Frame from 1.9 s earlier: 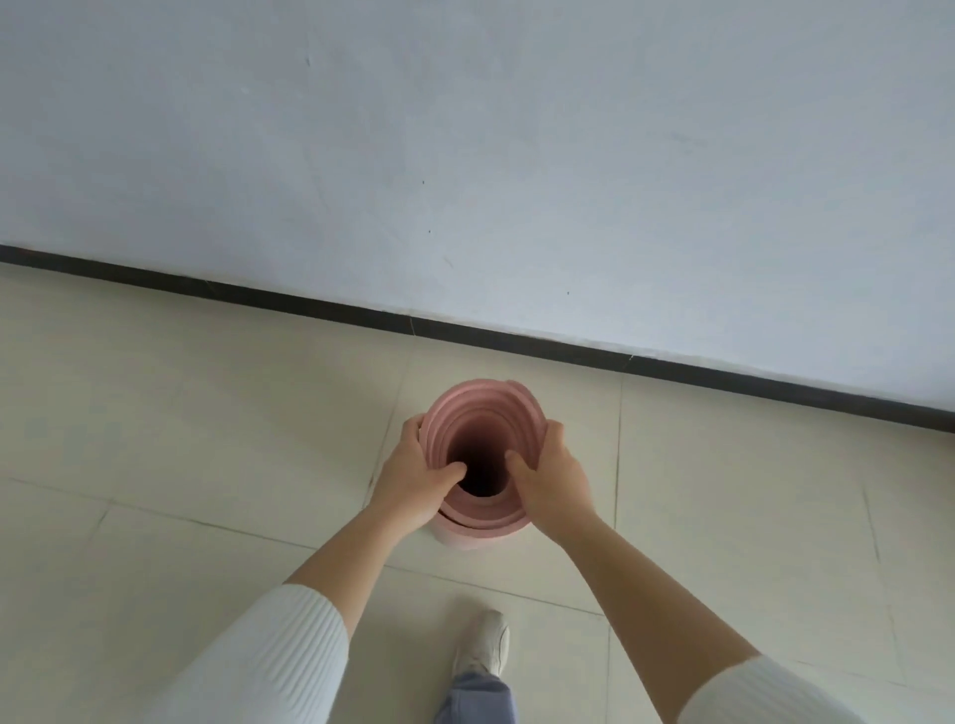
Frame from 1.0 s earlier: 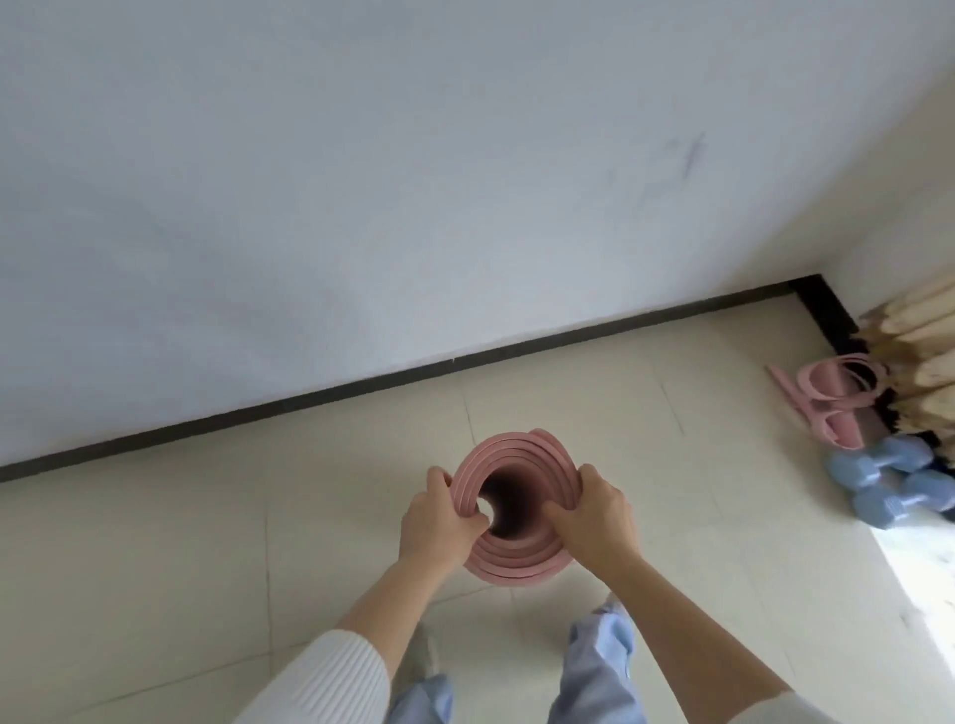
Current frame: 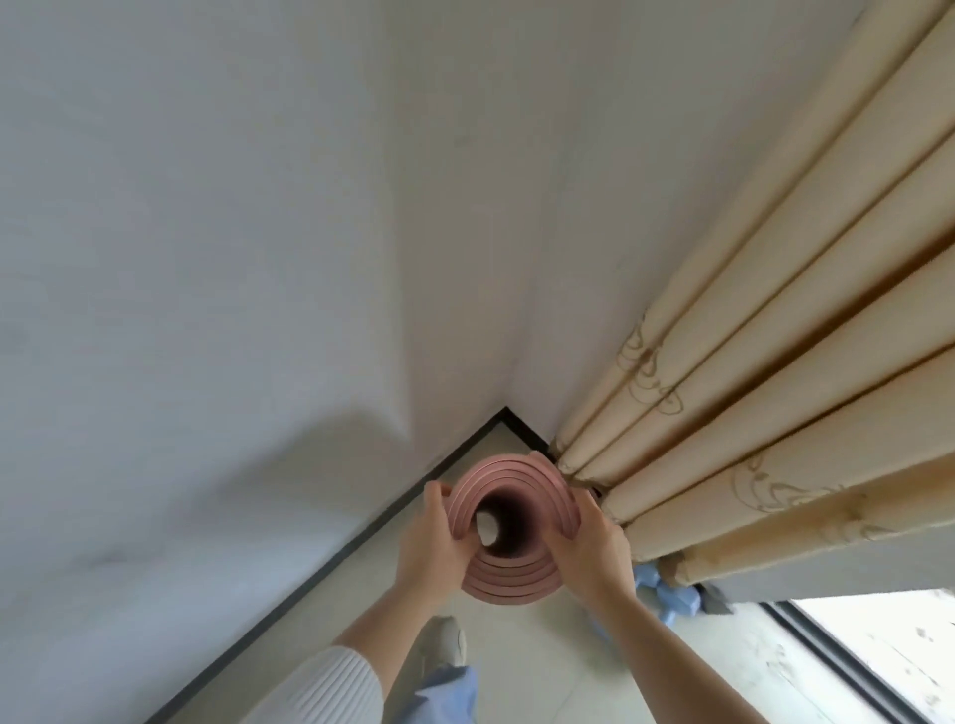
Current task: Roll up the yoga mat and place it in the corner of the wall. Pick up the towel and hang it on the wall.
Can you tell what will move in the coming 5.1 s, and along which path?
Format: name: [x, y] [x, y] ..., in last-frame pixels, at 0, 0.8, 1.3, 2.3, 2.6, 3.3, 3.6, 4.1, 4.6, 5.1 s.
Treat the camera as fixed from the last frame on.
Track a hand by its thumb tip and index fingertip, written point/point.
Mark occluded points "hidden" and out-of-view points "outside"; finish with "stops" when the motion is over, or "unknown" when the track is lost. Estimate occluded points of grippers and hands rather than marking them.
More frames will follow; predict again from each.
rolled pink yoga mat: [512, 527] [547, 365] [554, 344] hidden hidden hidden hidden hidden hidden hidden
left hand: [485, 529]/[463, 501] [525, 376]/[499, 369] [520, 399]/[505, 384] unknown
right hand: [547, 523]/[557, 488] [562, 381]/[574, 375] [551, 389]/[556, 364] unknown

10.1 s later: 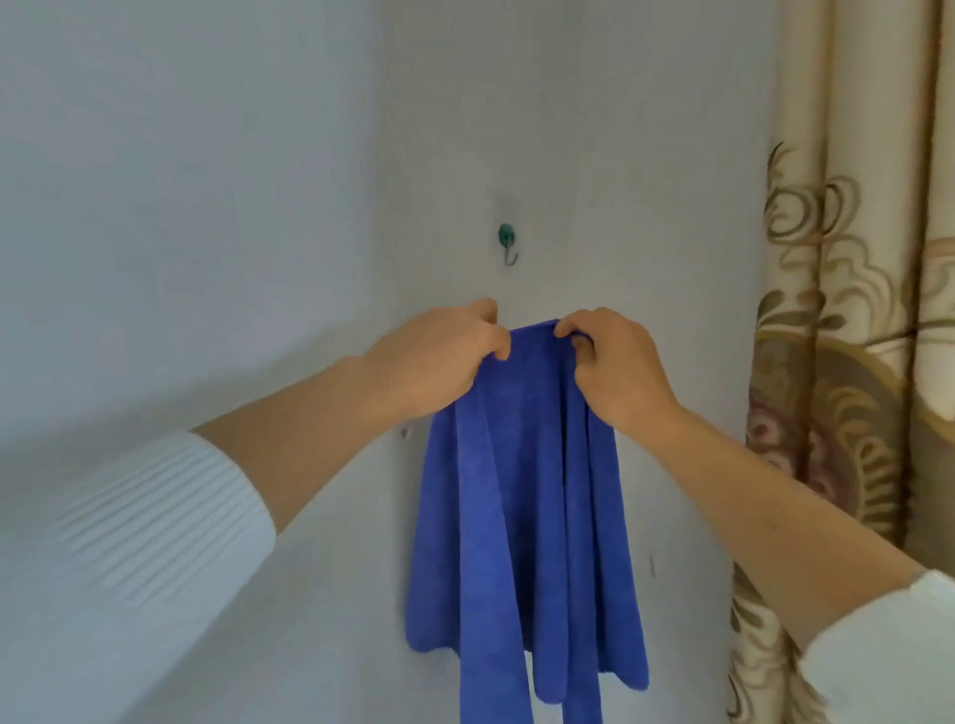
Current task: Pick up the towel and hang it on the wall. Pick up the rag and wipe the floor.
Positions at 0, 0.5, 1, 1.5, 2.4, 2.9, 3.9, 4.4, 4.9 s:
blue towel: [522, 515] [513, 391] [539, 453] [524, 444] hidden hidden hidden hidden hidden
left hand: [468, 346]/[502, 349] [480, 251]/[484, 251] [502, 362]/[499, 344] [201, 520]/[230, 456] unknown
right hand: [589, 341]/[557, 329] [546, 277]/[527, 239] [554, 353]/[522, 321] [358, 475]/[348, 436] unknown

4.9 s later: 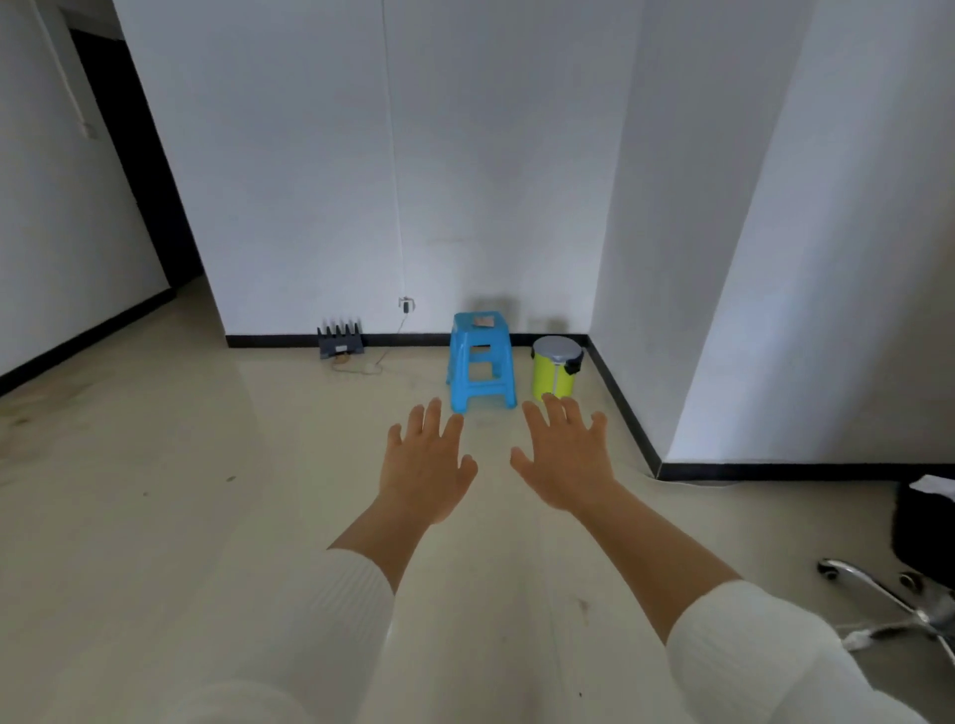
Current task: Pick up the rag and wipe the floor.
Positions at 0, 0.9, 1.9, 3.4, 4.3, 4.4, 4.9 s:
small grey-pink rag: [483, 319] [483, 319] [483, 319] [446, 284] [375, 461] [362, 509] outside
left hand: [471, 450]/[456, 408] [468, 267]/[460, 264] [472, 305]/[467, 306] [436, 303]/[424, 305] [406, 505]/[390, 536] [395, 562]/[378, 606] unknown
right hand: [514, 444]/[530, 398] [495, 265]/[502, 257] [487, 302]/[489, 303] [445, 280]/[450, 281] [362, 465]/[365, 447] [344, 515]/[347, 495] outside

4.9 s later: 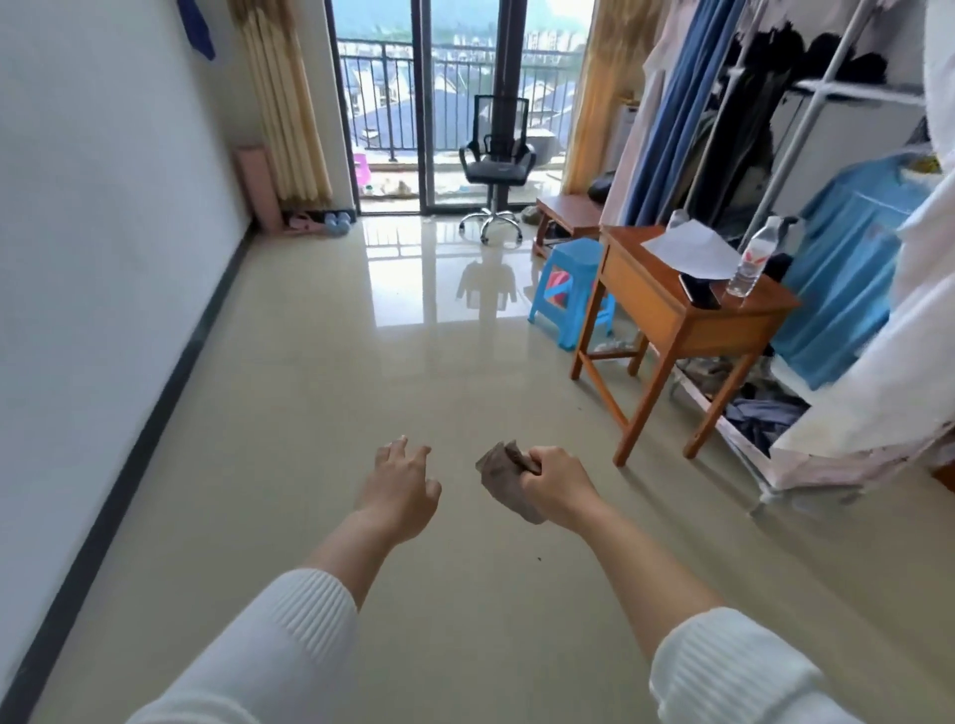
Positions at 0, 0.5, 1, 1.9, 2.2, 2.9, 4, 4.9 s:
small grey-pink rag: [509, 479] [435, 273] [417, 199] [372, 146] [364, 140] [321, 162] [307, 271] [272, 276]
left hand: [431, 473]/[424, 441] [384, 280]/[380, 269] [388, 211]/[383, 206] [351, 155]/[345, 155] [345, 153]/[339, 154] [312, 175]/[307, 179] [307, 285]/[297, 287] [293, 290]/[281, 296]
right hand: [528, 473]/[537, 486] [449, 272]/[450, 273] [430, 200]/[430, 196] [379, 148]/[381, 144] [364, 142]/[371, 140] [323, 164]/[327, 160] [309, 271]/[302, 272] [272, 275]/[266, 274]

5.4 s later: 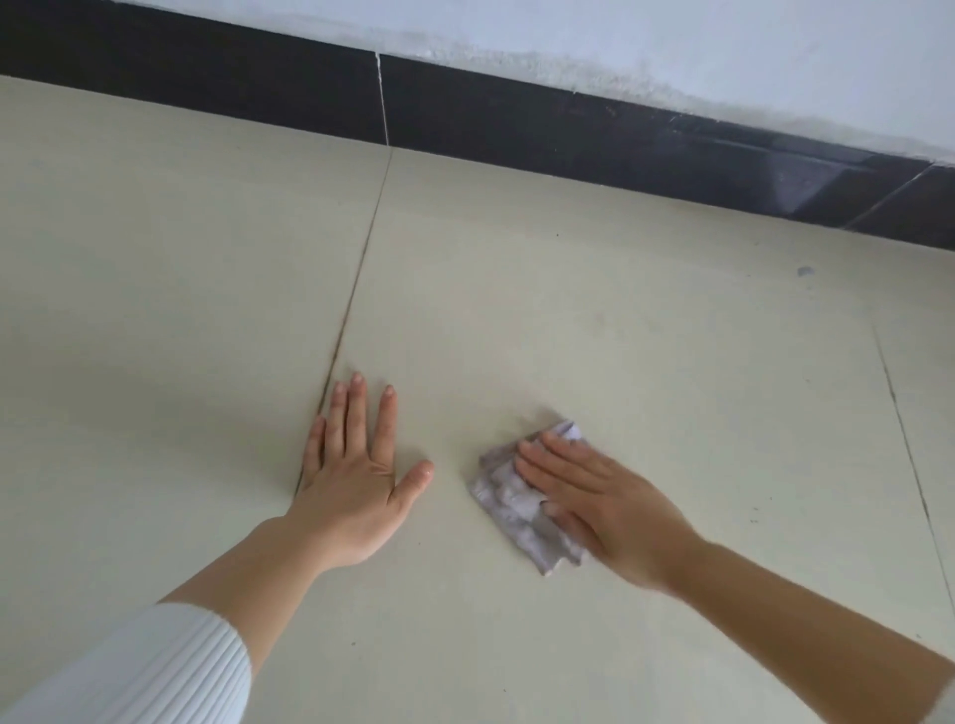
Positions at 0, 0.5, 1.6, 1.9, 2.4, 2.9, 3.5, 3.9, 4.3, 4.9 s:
small grey-pink rag: [528, 497] [523, 292] outside [517, 599] [360, 621] [524, 329] [343, 590] [493, 367] outside [596, 529]
left hand: [427, 458]/[380, 380] [430, 461]/[383, 382] [424, 510]/[384, 428] [264, 553]/[213, 490] [255, 553]/[208, 482] [261, 493]/[218, 432] [254, 494]/[221, 435] [259, 495]/[223, 433] [263, 497]/[227, 433] [222, 573]/[205, 496]
right hand: [544, 502]/[524, 456] [524, 291]/[531, 259] outside/[452, 695] [537, 614]/[515, 568] [382, 630]/[355, 586] [536, 325]/[528, 296] [364, 601]/[327, 564] [508, 381]/[499, 334] outside [623, 565]/[610, 494]

